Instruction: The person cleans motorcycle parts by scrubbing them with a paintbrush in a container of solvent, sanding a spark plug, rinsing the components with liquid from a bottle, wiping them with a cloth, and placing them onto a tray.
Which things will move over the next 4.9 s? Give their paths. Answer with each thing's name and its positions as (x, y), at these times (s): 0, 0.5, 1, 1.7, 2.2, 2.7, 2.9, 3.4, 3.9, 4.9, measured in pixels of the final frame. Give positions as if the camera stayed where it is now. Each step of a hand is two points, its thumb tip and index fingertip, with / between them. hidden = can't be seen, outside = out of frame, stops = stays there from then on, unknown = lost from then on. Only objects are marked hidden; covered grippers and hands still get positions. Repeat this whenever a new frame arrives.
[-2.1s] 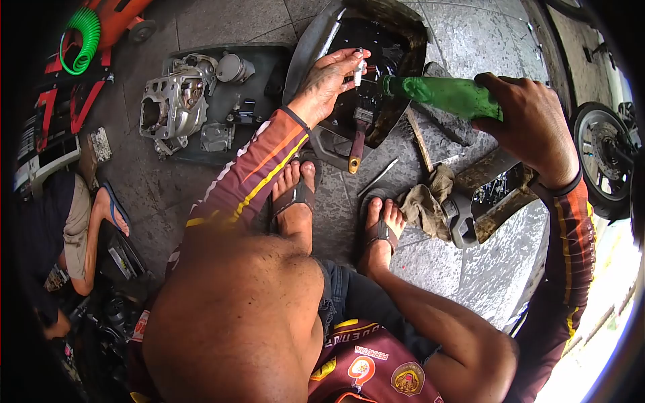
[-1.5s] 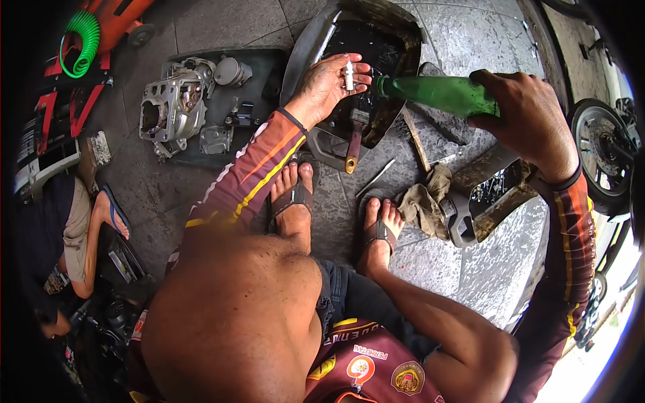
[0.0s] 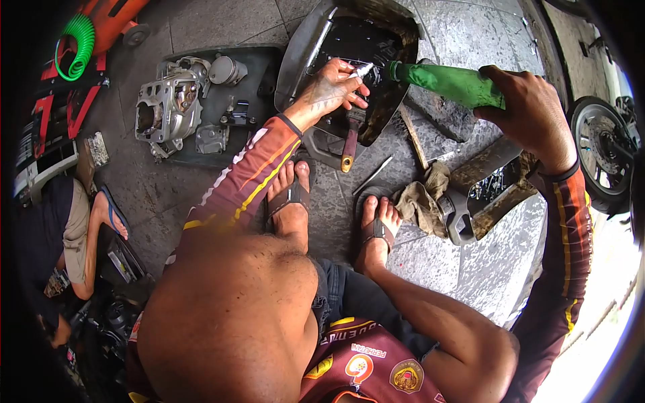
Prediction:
green plastic bottle: (450, 84) (462, 90) (473, 126) (521, 176) (505, 173) (510, 167) (528, 120) (489, 49) (487, 54) (487, 54)
spark plug: (362, 71) (362, 69) (365, 80) (365, 73) (248, 53) (254, 70) stops
left hand: (362, 76)/(359, 76) (353, 69)/(359, 66) (359, 78)/(351, 76) (348, 68)/(339, 63) (246, 46)/(235, 46) (234, 79)/(227, 70) (232, 62)/(228, 51) (263, 44)/(268, 27) (311, 34)/(327, 17) (299, 86)/(310, 73)
right hand: (484, 108)/(487, 81) (498, 115)/(498, 83) (495, 164)/(506, 127) (497, 199)/(503, 180) (485, 197)/(495, 180) (477, 184)/(493, 168) (491, 136)/(514, 126) (472, 67)/(494, 62) (526, 208)/(525, 202) (475, 193)/(482, 191)

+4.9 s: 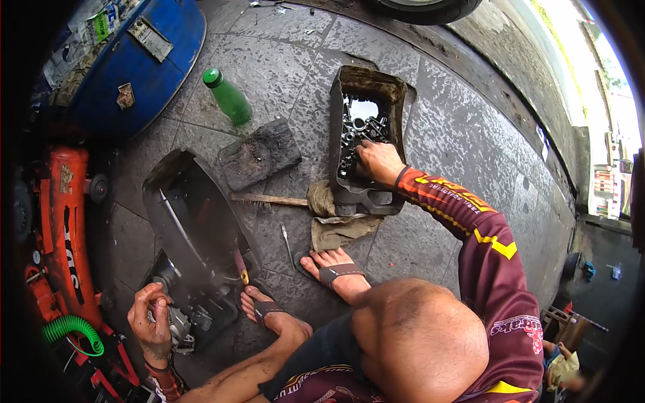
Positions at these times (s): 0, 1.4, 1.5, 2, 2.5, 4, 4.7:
curved metal bracket: hidden (269, 209) (246, 221) (162, 244) (158, 243) (195, 237) (198, 239)
purple-handled paintbrush: (240, 262) (240, 262) (240, 262) (240, 262) (211, 240) (196, 253) (187, 212)
left hand: (160, 298)/(158, 287) (264, 220)/(272, 209) (248, 230)/(258, 227) (166, 248)/(172, 233) (141, 247)/(156, 227) (178, 231)/(195, 217) (171, 232)/(199, 214)
right hand: (361, 165)/(365, 156) (283, 201)/(287, 197) (251, 219)/(256, 214) (219, 237)/(195, 233) (220, 250)/(208, 245) (197, 259)/(187, 255) (182, 217)/(186, 216)

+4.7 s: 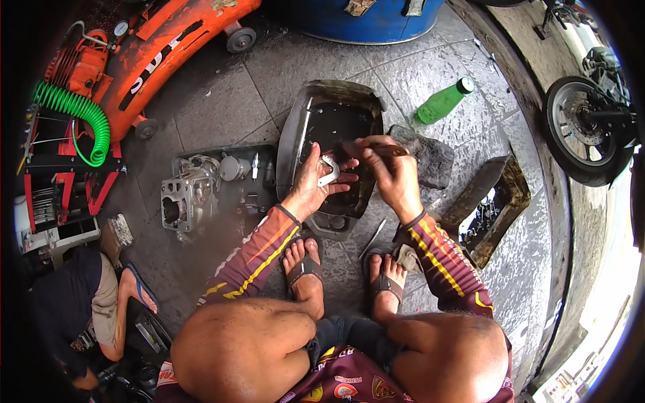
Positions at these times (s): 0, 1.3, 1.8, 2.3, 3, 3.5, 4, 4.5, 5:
curved metal bracket: (330, 170) (307, 167) (316, 173) (327, 179) (322, 180) (318, 180) (316, 181) (315, 182) (326, 176)
purple-handled paintbrush: (373, 150) (342, 180) (331, 200) stops
left hand: (313, 142)/(348, 153) (310, 152)/(313, 140) (317, 153)/(322, 147) (324, 160)/(332, 157) unknown
right hand: (369, 150)/(366, 151) (360, 208)/(351, 195) (502, 214)/(505, 203) (478, 226)/(474, 211) (493, 188)/(489, 165) (490, 223)/(486, 214) (477, 216)/(475, 190) (502, 212)/(503, 205) (448, 132)/(468, 110)

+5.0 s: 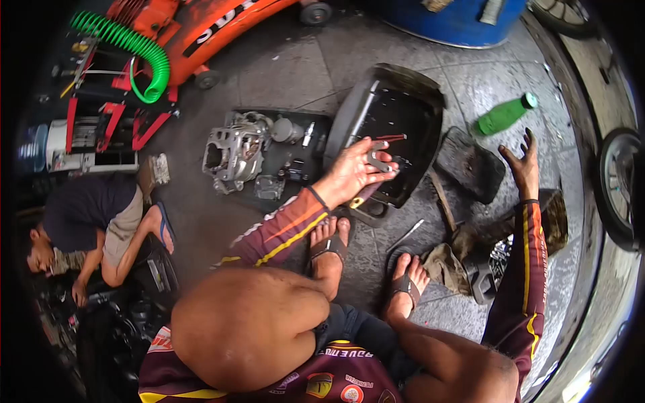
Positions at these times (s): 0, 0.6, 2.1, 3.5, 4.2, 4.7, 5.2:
green plastic bottle: (505, 115) (483, 98) (434, 159) (485, 154) (504, 129) stops
curved metal bracket: (377, 157) (364, 144) (378, 140) (380, 120) (374, 136) (380, 131) (417, 176)
dirty beige cloth: (448, 264) (448, 264) (448, 264) (448, 264) (448, 264) (448, 264) (443, 249)
left hand: (366, 137)/(385, 146) (352, 116)/(378, 126) (365, 104)/(397, 110) (373, 110)/(379, 105) (375, 136)/(374, 130) (371, 129)/(368, 125) (407, 169)/(406, 165)
right hand: (504, 147)/(528, 130) (493, 141)/(508, 109) (479, 182)/(476, 144) (476, 196)/(502, 169) (488, 141)/(508, 133) (465, 261)/(471, 250) (440, 271)/(448, 261)

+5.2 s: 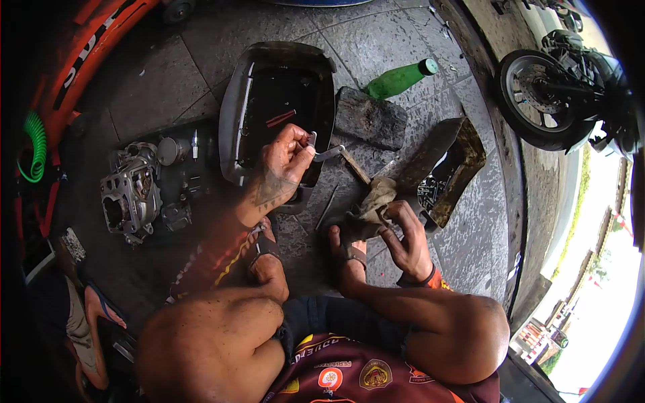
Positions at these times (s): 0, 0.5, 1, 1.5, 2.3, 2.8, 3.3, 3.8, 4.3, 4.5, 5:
curved metal bracket: (324, 151) hidden hidden hidden hidden hidden hidden (363, 201) (349, 206) (273, 229) (207, 213)
dirty beige cloth: (372, 209) (357, 200) (373, 210) (399, 199) (390, 208) (373, 213) (364, 223) (361, 226) (351, 232) (345, 239) (348, 233)
left hand: (313, 148)/(309, 144) (344, 188)/(357, 175) (381, 189)/(377, 182) (404, 190)/(403, 182) (385, 202)/(380, 194) (381, 190)/(369, 202) (378, 189)/(364, 202) (377, 203)/(365, 206) (364, 206)/(358, 215) (281, 232)/(289, 238) (225, 245)/(248, 256)
right hand: (381, 231)/(384, 219) (365, 197)/(369, 189) (386, 199)/(388, 189) (421, 184)/(415, 184) (401, 198)/(396, 200) (386, 209)/(382, 211) (371, 218)/(365, 217) (378, 216)/(369, 205) (371, 232)/(361, 224) (363, 248)/(361, 237) (362, 247)/(365, 233)

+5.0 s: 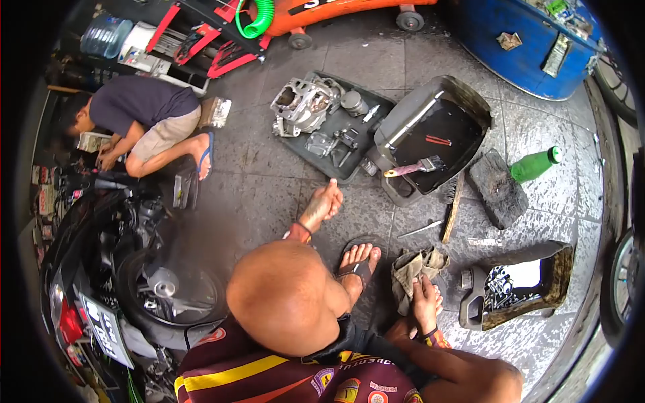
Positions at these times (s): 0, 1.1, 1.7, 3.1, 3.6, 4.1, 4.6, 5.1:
dirty beige cloth: (415, 272) (454, 265) (421, 279) (411, 287) (411, 287) (411, 287) (405, 287) (446, 200)
small metal plate with hole: hidden hidden hidden hidden (495, 231) (407, 131) (404, 151) hidden
left hand: (335, 177)/(341, 200) (432, 248)/(447, 246) (421, 230)/(432, 257) (457, 271)/(462, 268) (486, 239)/(497, 227) (407, 139)/(417, 147) (382, 134)/(421, 151) (435, 212)/(444, 184)
right hand: (415, 286)/(427, 281) (424, 276)/(442, 266) (444, 267)/(434, 264) (509, 287)/(514, 277) (504, 237)/(503, 240) (455, 181)/(457, 171) (403, 286)/(400, 269) (437, 219)/(459, 182)

